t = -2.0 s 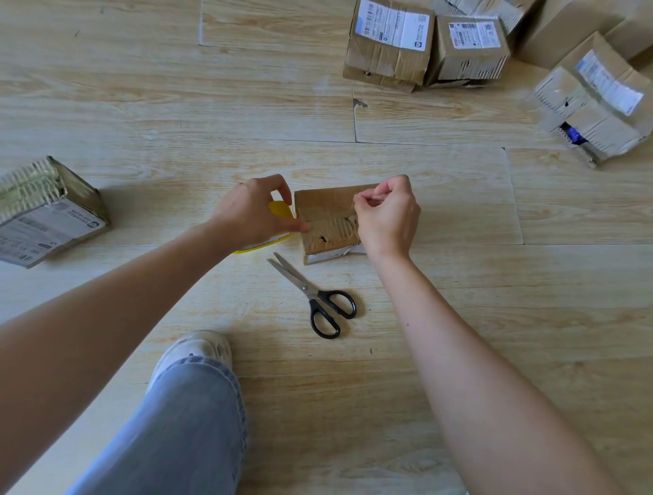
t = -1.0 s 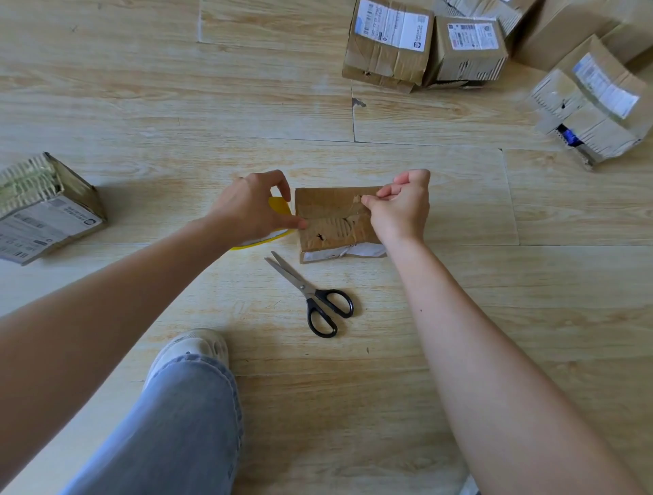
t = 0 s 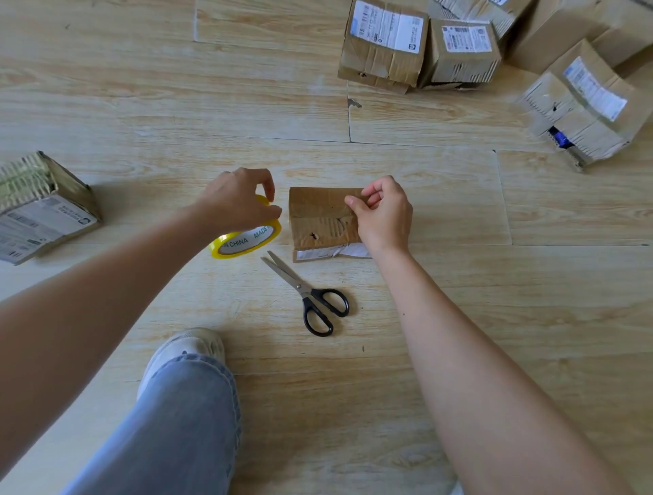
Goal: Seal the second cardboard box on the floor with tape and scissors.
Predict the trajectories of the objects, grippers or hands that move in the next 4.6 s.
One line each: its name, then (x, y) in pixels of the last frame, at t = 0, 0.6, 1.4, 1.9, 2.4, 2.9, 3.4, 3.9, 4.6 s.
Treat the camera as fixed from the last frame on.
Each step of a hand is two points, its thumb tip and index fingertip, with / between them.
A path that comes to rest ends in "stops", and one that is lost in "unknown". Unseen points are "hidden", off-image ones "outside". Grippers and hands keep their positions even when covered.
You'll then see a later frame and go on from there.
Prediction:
yellow tape roll: (246, 228) (254, 212) (242, 242) (239, 241) (236, 238) (233, 242) (229, 237) (224, 231) (220, 211)
black-handled scissors: (305, 290) (305, 290) (305, 291) (313, 307) (284, 293) (277, 271) (278, 268) (286, 266) (287, 290)
left hand: (280, 206)/(272, 197) (277, 205)/(274, 193) (268, 235)/(277, 219) (263, 226)/(271, 219) (266, 221)/(268, 215) (263, 225)/(268, 218) (263, 227)/(268, 218) (286, 199)/(252, 210) (240, 191)/(260, 179)
right hand: (349, 196)/(363, 194) (349, 196)/(363, 197) (322, 301)/(332, 291) (317, 334)/(331, 321) (259, 305)/(288, 326) (251, 280)/(285, 304) (255, 274)/(283, 300) (261, 282)/(302, 292) (291, 264)/(300, 260)

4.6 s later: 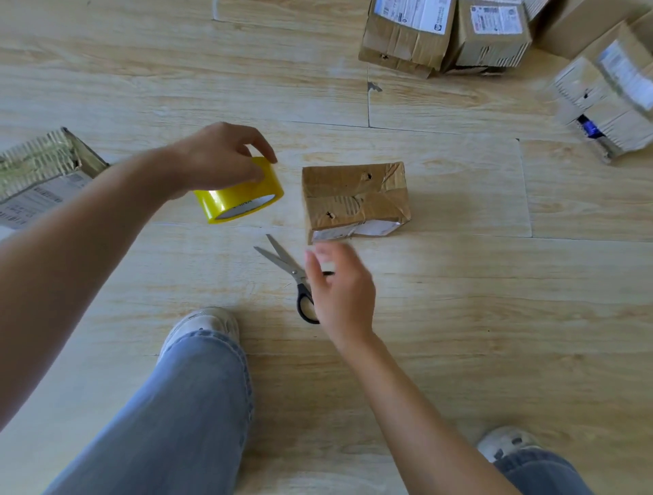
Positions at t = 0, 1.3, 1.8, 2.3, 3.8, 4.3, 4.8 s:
yellow tape roll: (239, 191) (250, 192) (256, 191) (267, 193) (267, 198) (256, 193) (248, 202)
left hand: (259, 172)/(280, 160) (284, 159)/(254, 181) (291, 166)/(255, 183) (303, 170)/(260, 184) (296, 165)/(269, 174) (286, 188)/(291, 175) (279, 189)/(281, 180)
right hand: (308, 247)/(316, 244) (419, 158)/(416, 171) (416, 160)/(414, 168) (419, 161)/(451, 160) (356, 203)/(406, 150) (357, 203)/(402, 152) (326, 273)/(336, 263)

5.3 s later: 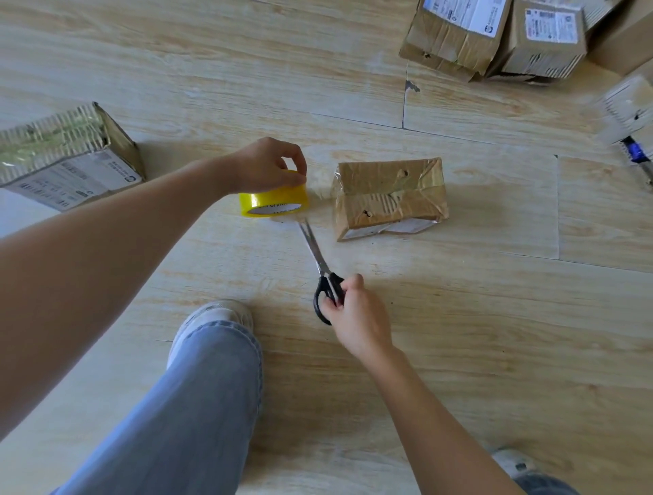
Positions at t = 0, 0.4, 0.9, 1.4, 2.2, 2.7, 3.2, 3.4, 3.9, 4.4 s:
yellow tape roll: (273, 196) (274, 196) (272, 199) (271, 190) (271, 185) (272, 185) (275, 185) (260, 189) (246, 197) (255, 203)
black-handled scissors: (325, 272) (323, 240) (325, 227) (329, 236) (326, 239) (323, 248) (312, 269) (312, 264) stops
left hand: (304, 178)/(306, 177) (306, 177)/(306, 177) (306, 175)/(305, 174) (333, 163)/(291, 172) (338, 166)/(293, 166) (338, 166)/(292, 164) (316, 132)/(285, 167) (293, 131)/(284, 168) (274, 148)/(276, 177) (269, 178)/(286, 178)
right hand: (324, 289)/(341, 288) (301, 243)/(318, 274) (306, 236)/(329, 266) (309, 246)/(342, 259) (321, 257)/(335, 270) (299, 249)/(311, 286) (314, 289)/(335, 276) (320, 283)/(329, 270) (323, 168)/(334, 147) (326, 175)/(344, 152)

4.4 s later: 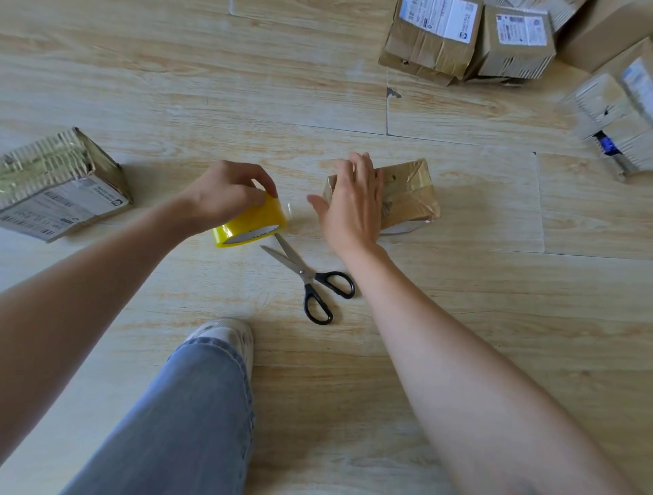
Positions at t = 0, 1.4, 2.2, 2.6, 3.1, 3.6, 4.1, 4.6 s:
yellow tape roll: (249, 219) (310, 240) (307, 231) (302, 234) (292, 234) (284, 237) (264, 233) (264, 232)
black-handled scissors: (308, 275) (308, 275) (308, 275) (308, 275) (308, 275) (308, 275) (308, 275) (329, 288)
small brown cardboard box with holes: (383, 197) (388, 204) (388, 204) (387, 206) (387, 205) (386, 206) (379, 211) (379, 211)
left hand: (261, 194)/(279, 193) (344, 211)/(299, 232) (345, 208)/(297, 220) (323, 215)/(303, 219) (305, 227)/(320, 209) (311, 228)/(319, 211) (301, 232)/(298, 214) (296, 218)/(297, 215)
right hand: (317, 186)/(334, 163) (411, 194)/(407, 203) (369, 218)/(384, 173) (351, 247)/(363, 199) (348, 263)/(355, 234) (343, 246)/(355, 201) (331, 292)/(335, 261) (335, 303)/(349, 295)

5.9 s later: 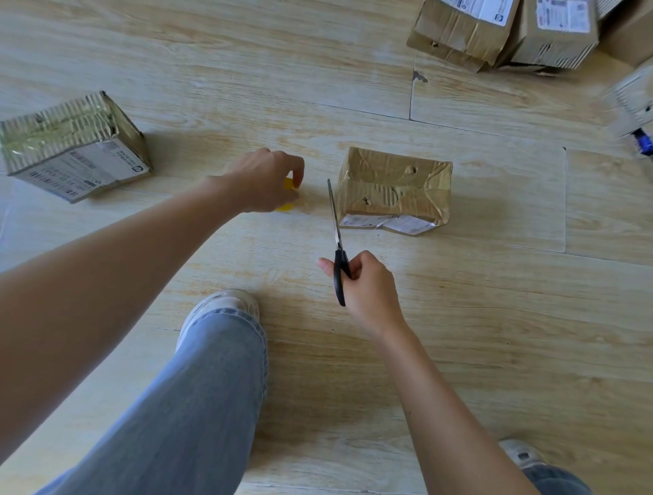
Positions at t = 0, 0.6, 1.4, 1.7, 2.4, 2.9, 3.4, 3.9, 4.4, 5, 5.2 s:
yellow tape roll: (280, 196) (274, 181) (283, 192) stops
black-handled scissors: (339, 246) (334, 254) (313, 255) (313, 285) (343, 269) (332, 264) stops
small brown cardboard box with holes: (394, 190) (394, 190) (371, 189) (391, 197) (391, 196) (391, 189) (394, 187) (398, 184) stops
left hand: (301, 190)/(295, 183) (288, 203)/(309, 166) (348, 187)/(351, 150) (374, 190)/(378, 160) (336, 254)/(324, 205) (366, 223)/(339, 185) (358, 186)/(326, 180) (385, 204)/(379, 157) (382, 186)/(358, 142) (358, 160)/(342, 138) (354, 156)/(342, 140)
right hand: (318, 258)/(343, 276) (313, 279)/(353, 266) (296, 267)/(314, 283) (297, 299)/(327, 310) (354, 273)/(363, 256) (421, 186)/(449, 161) (415, 186)/(464, 175) (403, 201)/(418, 166) (404, 180)/(452, 155) (424, 163)/(446, 165) (423, 164)/(434, 176)

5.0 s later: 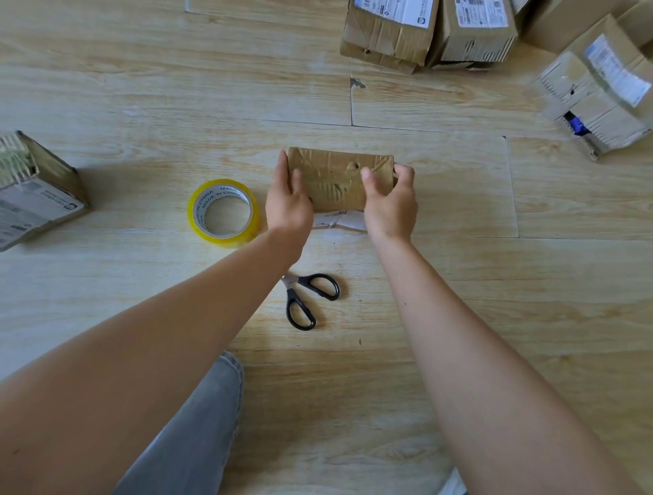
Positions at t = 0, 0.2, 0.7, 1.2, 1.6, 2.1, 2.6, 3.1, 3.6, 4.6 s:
yellow tape roll: (223, 212) (223, 212) (223, 212) (224, 212) (224, 207) (215, 217) (228, 213) (192, 217) (198, 183) (211, 184)
left hand: (298, 172)/(281, 152) (294, 168)/(282, 154) (277, 142)/(277, 159) (229, 241)/(230, 227) (234, 233)/(211, 233) (231, 225)/(197, 230) (243, 224)/(215, 230) (218, 212)/(196, 226) (239, 169)/(214, 178) (254, 165)/(232, 164)
right hand: (364, 168)/(389, 166) (364, 168)/(378, 179) (396, 170)/(388, 187) (266, 252)/(267, 226) (259, 222)/(262, 204) (257, 215)/(254, 216) (264, 203)/(266, 207) (287, 183)/(287, 185) (340, 170)/(336, 174) (300, 176)/(310, 135)

